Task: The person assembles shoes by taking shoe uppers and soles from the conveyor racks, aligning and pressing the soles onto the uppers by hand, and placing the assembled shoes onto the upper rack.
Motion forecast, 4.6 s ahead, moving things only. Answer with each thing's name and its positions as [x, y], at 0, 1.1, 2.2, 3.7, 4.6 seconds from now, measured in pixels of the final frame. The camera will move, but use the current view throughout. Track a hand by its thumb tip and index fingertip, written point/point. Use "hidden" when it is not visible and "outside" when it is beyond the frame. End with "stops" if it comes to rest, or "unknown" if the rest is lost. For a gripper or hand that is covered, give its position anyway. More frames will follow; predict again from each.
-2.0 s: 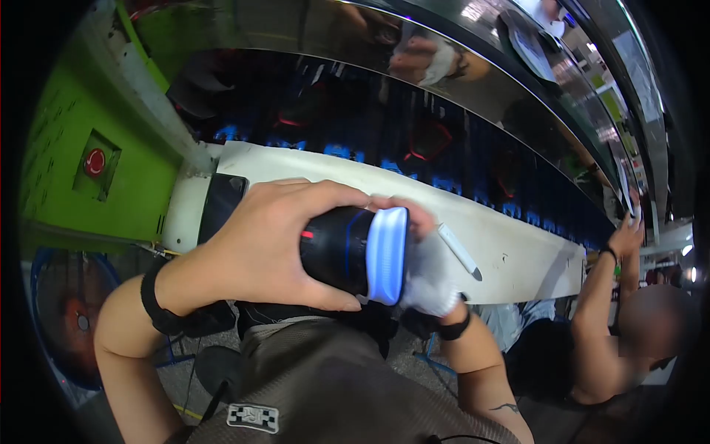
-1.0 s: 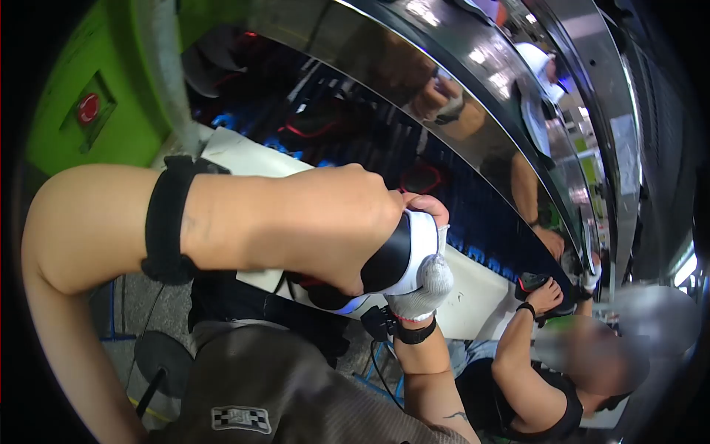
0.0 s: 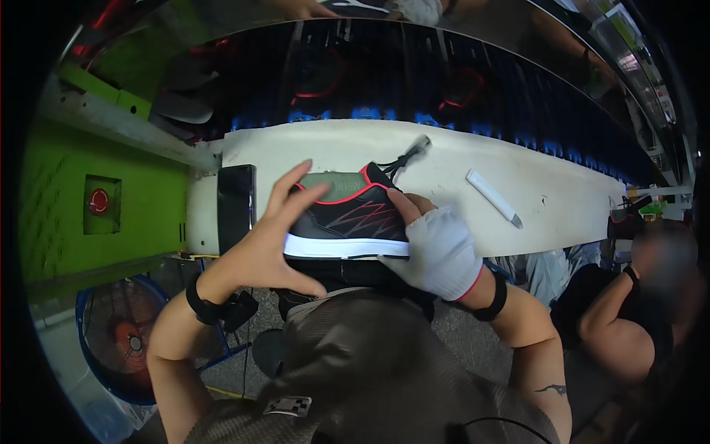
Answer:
black shoe upper with red trim: hidden hidden hidden [308, 225] [401, 226]
white shoe sole with black tread: hidden hidden hidden [444, 146] [444, 276]
left hand: [319, 286]/[329, 186] [319, 159]/[298, 119] [336, 192]/[329, 168] [372, 303]/[387, 299] [406, 268]/[403, 201]

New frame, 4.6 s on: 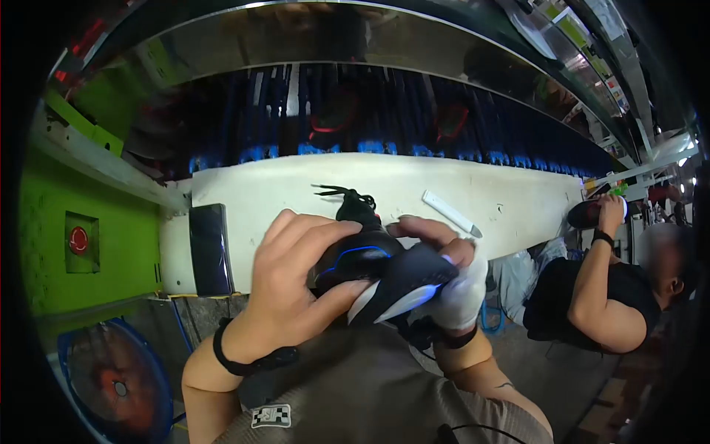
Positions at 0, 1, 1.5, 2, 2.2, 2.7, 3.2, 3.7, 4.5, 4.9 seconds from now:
black shoe upper with red trim: [355, 246] [364, 251] [317, 240] [291, 244] [292, 244] [296, 244] [303, 239] [419, 219] [383, 213] [383, 230]
white shoe sole with black tread: [402, 286] [383, 308] [307, 283] [289, 277] [287, 278] [283, 275] [278, 281] [442, 249] [406, 251] [416, 263]
left hand: [363, 281]/[354, 225] [370, 309]/[320, 290] [312, 237]/[291, 220] [268, 271]/[263, 230] [269, 267]/[261, 231] [277, 285]/[257, 228] [307, 246]/[259, 230] [407, 285]/[399, 236] [393, 262]/[359, 243] [383, 275]/[348, 249]
right hand: [429, 259]/[432, 258] [372, 294]/[410, 275] [327, 296]/[352, 279] [318, 284]/[334, 268] [315, 282]/[330, 265] [313, 277]/[326, 262] [319, 280]/[338, 259] [450, 253]/[482, 193] [411, 256]/[413, 199] [410, 269]/[423, 215]

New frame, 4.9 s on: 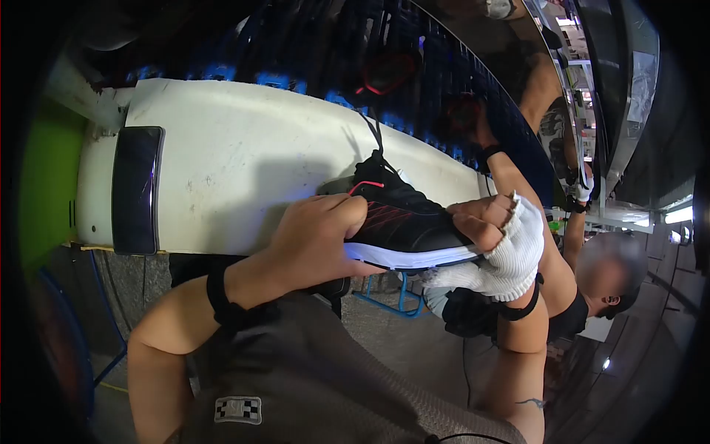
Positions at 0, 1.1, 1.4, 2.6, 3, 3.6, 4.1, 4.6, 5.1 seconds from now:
black shoe upper with red trim: [397, 219] [325, 220] [315, 217] [437, 230] [434, 253] [304, 180] [163, 212] [309, 198] [343, 182]
white shoe sole with black tread: [408, 258] [318, 254] [400, 208] [488, 206] [480, 241] [373, 159] [262, 239] [310, 229] [348, 229]
left hand: [372, 265]/[342, 229] [305, 181]/[314, 169] [329, 307]/[372, 166] [384, 267]/[404, 181] [374, 279]/[406, 204] [299, 236]/[316, 108] [200, 267]/[234, 171] [277, 237]/[276, 164] [307, 242]/[350, 148]
right hand: [425, 274]/[461, 221] [361, 267]/[379, 215] [342, 223]/[336, 166] [511, 228]/[475, 132] [461, 237]/[487, 214] [342, 218]/[347, 150] [304, 235]/[301, 197] [341, 242]/[373, 201] [393, 216]/[414, 198]

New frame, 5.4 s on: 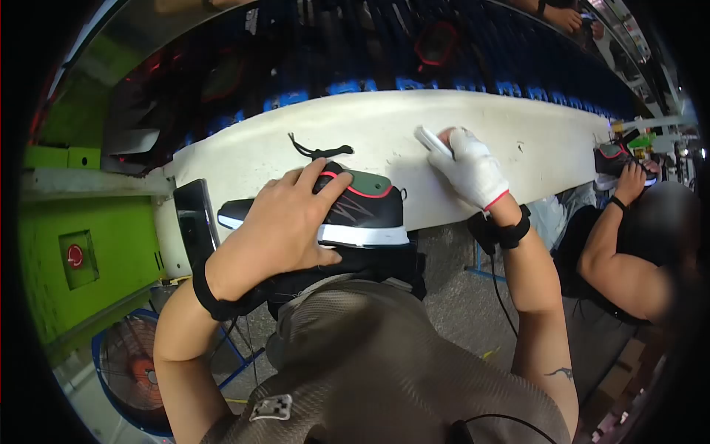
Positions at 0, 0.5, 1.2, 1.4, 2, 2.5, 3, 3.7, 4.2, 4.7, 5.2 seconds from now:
black shoe upper with red trim: [338, 205] [348, 204] [310, 209] [311, 206] [301, 204] [312, 206] [350, 218] hidden hidden hidden hidden
white shoe sole with black tread: [338, 235] [352, 237] [357, 241] [352, 232] [350, 232] [315, 239] [351, 308] hidden hidden hidden hidden
white-handled scraper knife: [439, 149] [395, 184] [408, 176] [405, 176] [407, 176] [438, 141] [443, 150] [450, 163] stops
black shoe upper with red trim: hidden hidden hidden hidden hidden [223, 58] [223, 58] [223, 58] [223, 58] [173, 90] [168, 85]
left hand: [327, 247]/[343, 174] [366, 246]/[359, 186] [364, 240]/[352, 187] [360, 240]/[355, 190] [363, 238]/[352, 192] [226, 175]/[233, 185] [201, 34]/outside [308, 198]/[294, 180] [298, 192]/[288, 180] [216, 77]/[193, 66] [203, 80]/[173, 78]
right hand: [434, 156]/[445, 136] [420, 113]/[399, 120] [444, 136]/[418, 149] [449, 138]/[419, 141] [429, 125]/[413, 146] [427, 142]/[445, 124] [307, 255]/[349, 152] unknown

